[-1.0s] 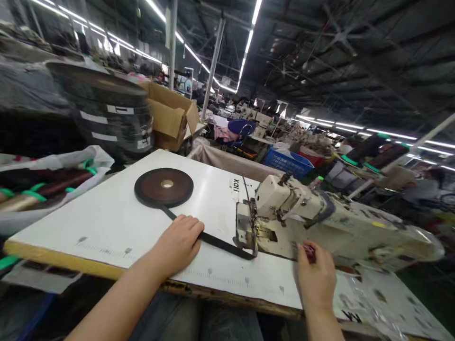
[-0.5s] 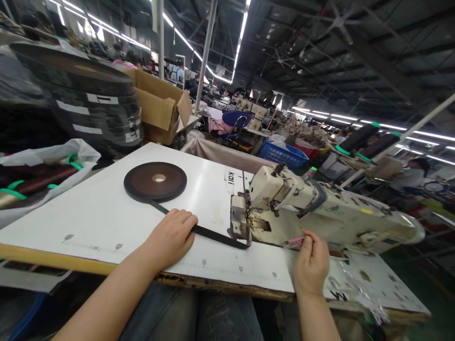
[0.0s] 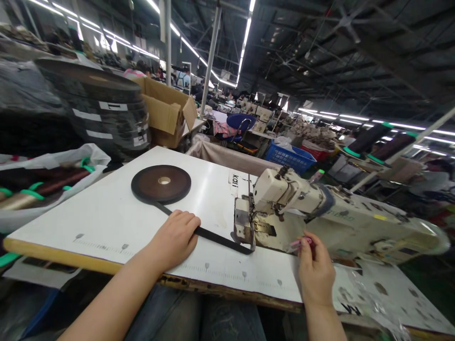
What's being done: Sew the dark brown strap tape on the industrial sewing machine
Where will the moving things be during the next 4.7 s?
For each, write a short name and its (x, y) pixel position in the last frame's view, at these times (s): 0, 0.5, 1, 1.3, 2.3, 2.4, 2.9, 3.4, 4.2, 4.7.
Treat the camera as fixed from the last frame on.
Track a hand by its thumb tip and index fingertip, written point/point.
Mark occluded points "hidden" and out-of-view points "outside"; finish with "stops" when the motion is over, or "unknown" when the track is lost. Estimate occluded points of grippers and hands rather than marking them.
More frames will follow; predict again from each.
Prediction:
pink thread snips: (302, 243) (303, 240) (299, 241) (300, 241) (293, 241) stops
right hand: (303, 240)/(304, 232) (295, 237)/(305, 230) (296, 239)/(297, 239) (298, 240)/(298, 238) (291, 240)/(290, 237) (289, 240)/(288, 238) (291, 241)/(291, 238) stops

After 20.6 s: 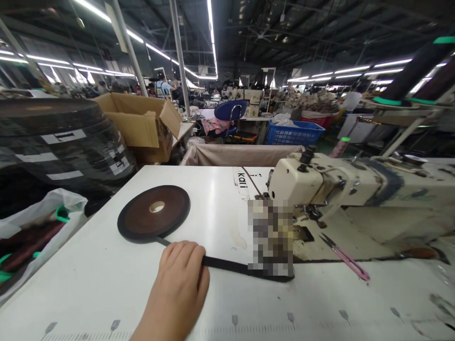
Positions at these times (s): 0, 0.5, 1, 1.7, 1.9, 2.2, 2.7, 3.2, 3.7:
dark brown strap tape: (217, 263) (219, 261) (217, 259) (213, 258) (212, 255) stops
left hand: (199, 259)/(207, 258) (199, 260)/(204, 259) (200, 261)/(202, 259) (200, 261)/(198, 255) (200, 258)/(196, 252) stops

